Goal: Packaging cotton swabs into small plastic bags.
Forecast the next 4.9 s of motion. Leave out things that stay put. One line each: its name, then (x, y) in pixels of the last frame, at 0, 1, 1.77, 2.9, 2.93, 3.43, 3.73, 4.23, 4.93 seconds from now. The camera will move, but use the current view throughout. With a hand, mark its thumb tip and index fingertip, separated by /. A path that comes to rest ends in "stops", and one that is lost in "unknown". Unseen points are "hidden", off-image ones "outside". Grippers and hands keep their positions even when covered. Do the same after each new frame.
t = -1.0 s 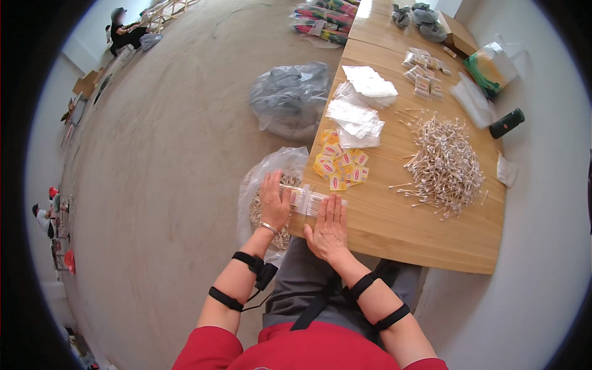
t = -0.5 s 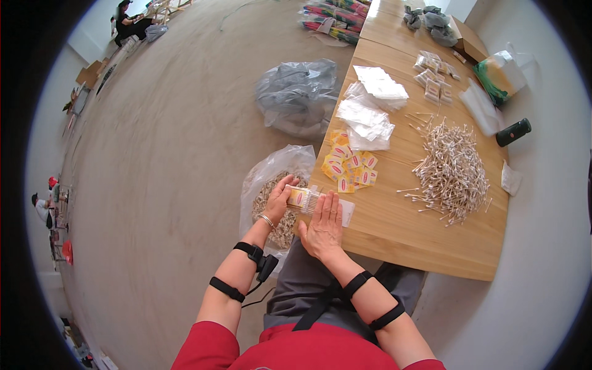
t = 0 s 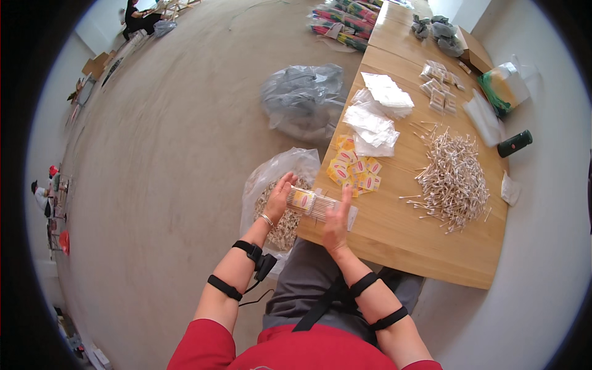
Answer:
small clear plastic bag with yellow label: (302, 199) (304, 198) (297, 196) (296, 195) (296, 195) (295, 196) (298, 194) (298, 193) (285, 186)
bunch of cotton swabs: (316, 205) (304, 198) (297, 196) (296, 195) (296, 195) (295, 196) (298, 194) (298, 193) (285, 186)
left hand: (289, 182)/(294, 174) (291, 185)/(293, 176) (302, 194)/(303, 195) (304, 193)/(305, 191) (305, 193)/(306, 191) (300, 203)/(299, 197) (303, 197)/(303, 190) (305, 188)/(307, 195) (287, 181)/(286, 187)
right hand: (320, 210)/(341, 188) (309, 198)/(318, 178) (308, 198)/(312, 178) (304, 193)/(308, 179) (304, 193)/(308, 178) (305, 193)/(307, 180) (305, 192)/(308, 180) (307, 195)/(316, 176) (283, 196)/(298, 173)

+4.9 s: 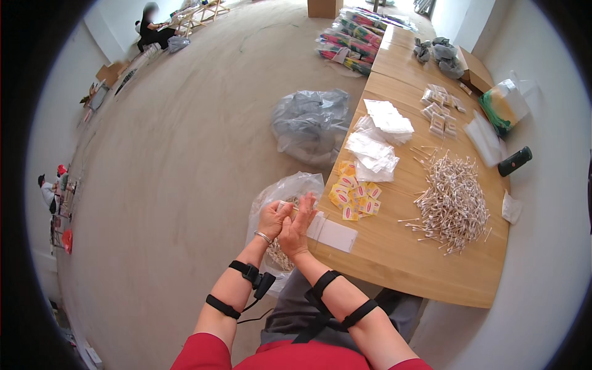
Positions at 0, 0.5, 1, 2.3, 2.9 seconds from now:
small clear plastic bag with yellow label: (290, 209) (292, 222) (358, 255) (385, 269) (381, 259)
bunch of cotton swabs: (290, 209) (292, 222) hidden (385, 269) hidden
left hand: (291, 204)/(290, 210) (293, 212)/(294, 213) (371, 263)/(372, 253) (392, 280)/(396, 270) (379, 256)/(380, 254)
right hand: (287, 218)/(302, 197) (322, 200)/(306, 194) (362, 239)/(370, 239) (396, 277)/(402, 267) (385, 258)/(384, 258)

